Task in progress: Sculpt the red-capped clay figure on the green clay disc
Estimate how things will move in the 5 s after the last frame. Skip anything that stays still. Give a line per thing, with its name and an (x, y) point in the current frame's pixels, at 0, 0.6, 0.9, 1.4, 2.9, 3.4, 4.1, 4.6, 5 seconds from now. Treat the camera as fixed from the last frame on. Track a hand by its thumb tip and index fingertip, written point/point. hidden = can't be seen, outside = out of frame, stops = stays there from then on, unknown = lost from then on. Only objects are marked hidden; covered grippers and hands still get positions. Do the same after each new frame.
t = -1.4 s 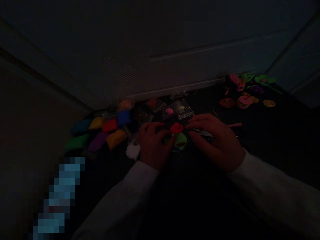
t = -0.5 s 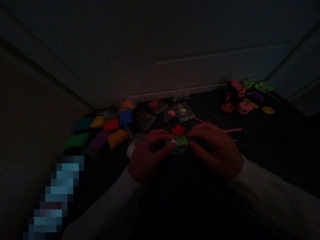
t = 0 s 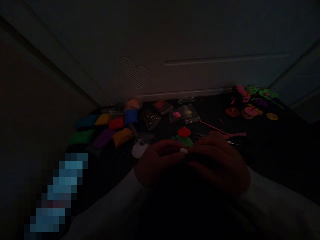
small white clay piece: (183, 151) (190, 156) (189, 159) (201, 191) (182, 170) (179, 170) stops
left hand: (187, 155)/(183, 148) (190, 159)/(189, 154) (191, 161)/(190, 161) (176, 142)/(170, 143) (131, 120)/(127, 116) (155, 133)/(147, 125) (160, 137)/(160, 133) (158, 142)/(152, 137) (151, 145)/(151, 142)
right hand: (194, 163)/(191, 150) (195, 160)/(192, 155) (195, 162)/(191, 158) (201, 194)/(199, 189) (186, 172)/(181, 171) (187, 168)/(180, 163) (191, 155)/(185, 148) (193, 155)/(187, 150) (192, 155)/(186, 151)

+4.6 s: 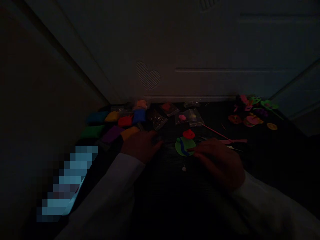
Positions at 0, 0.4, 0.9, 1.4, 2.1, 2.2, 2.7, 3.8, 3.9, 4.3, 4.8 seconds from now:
small white clay piece: (183, 169) (183, 169) (183, 169) (183, 169) (183, 169) (183, 169) (183, 169) (196, 133) (206, 115) hidden hidden
clear bag of white clay: hidden hidden (158, 146) (157, 146) (156, 145) (156, 146) (153, 137) (136, 147) stops
left hand: (164, 142)/(158, 136) (157, 144)/(157, 141) (157, 150)/(160, 143) (159, 145)/(160, 138) (161, 137)/(159, 131) (161, 137)/(160, 130) (153, 132)/(153, 123) (152, 103)/(154, 105) (144, 73)/(149, 82) (203, 72)/(214, 90) (216, 69)/(226, 75)
right hand: (198, 156)/(192, 151) (197, 155)/(191, 151) (172, 147)/(167, 145) (166, 150)/(161, 147) (161, 157)/(155, 145) (162, 155)/(157, 146) (177, 151)/(175, 145) (197, 140)/(184, 130) (208, 120)/(186, 117) unknown

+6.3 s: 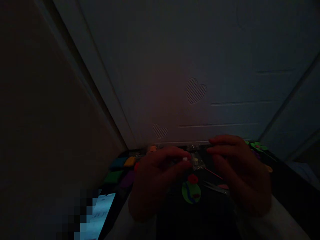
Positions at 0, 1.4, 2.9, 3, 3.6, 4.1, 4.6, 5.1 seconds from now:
small white clay piece: (185, 159) (187, 222) (191, 227) (191, 234) (188, 232) stops
left hand: (189, 162)/(190, 156) (154, 149)/(157, 143) (171, 176)/(173, 172) stops
right hand: (215, 159)/(209, 153) (192, 226)/(187, 220) outside/(189, 226) outside/(188, 232) outside/(187, 229) outside/(189, 215) outside/(184, 224) outside/(183, 228)

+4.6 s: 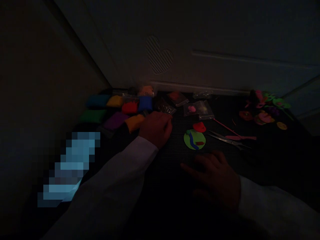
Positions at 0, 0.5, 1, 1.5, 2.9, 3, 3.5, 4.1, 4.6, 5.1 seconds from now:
small white clay piece: (184, 171) (184, 171) (184, 171) (184, 171) (184, 171) (184, 171) (184, 171) (184, 171) (186, 163) (187, 164)
right hand: (190, 194)/(181, 165) (190, 202)/(180, 168) (189, 202)/(180, 167) (188, 204)/(179, 167) (188, 206)/(178, 168) (187, 204)/(178, 168) (188, 202)/(179, 166) (200, 167)/(194, 150) (190, 168)/(185, 164) (192, 178)/(187, 157)

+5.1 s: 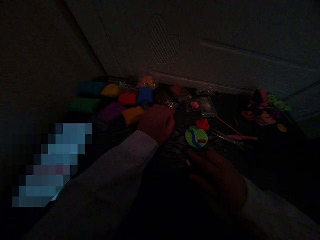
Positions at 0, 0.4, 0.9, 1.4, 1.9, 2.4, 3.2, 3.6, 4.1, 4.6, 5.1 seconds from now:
right hand: (192, 177)/(188, 155) (187, 196)/(181, 162) (188, 201)/(181, 162) (188, 200)/(180, 163) (187, 200)/(179, 162) (190, 167)/(186, 156) (198, 167)/(190, 162) (199, 166)/(192, 162) (201, 169)/(191, 160) stops

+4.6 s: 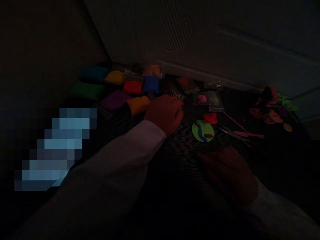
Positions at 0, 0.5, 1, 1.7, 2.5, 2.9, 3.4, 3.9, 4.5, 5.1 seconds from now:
small white clay piece: hidden hidden (200, 159) (203, 160) (202, 160) (204, 160) (202, 158) (201, 157) (201, 156) (269, 117)
left hand: (180, 108)/(181, 107) (180, 109)/(182, 106) (180, 109)/(182, 106) (181, 108)/(182, 107) (180, 108)/(182, 106) (180, 108)/(182, 107) (181, 109)/(182, 106) (180, 109)/(182, 106) (181, 108)/(182, 106) (245, 110)/(250, 110)
right hand: (207, 167)/(198, 157) (207, 165)/(198, 156) (205, 164)/(201, 157) (205, 165)/(202, 159) (204, 162)/(200, 159) (207, 165)/(202, 155) (207, 163)/(202, 158) (207, 163)/(201, 159) (205, 161)/(201, 156) (265, 127)/(300, 106)

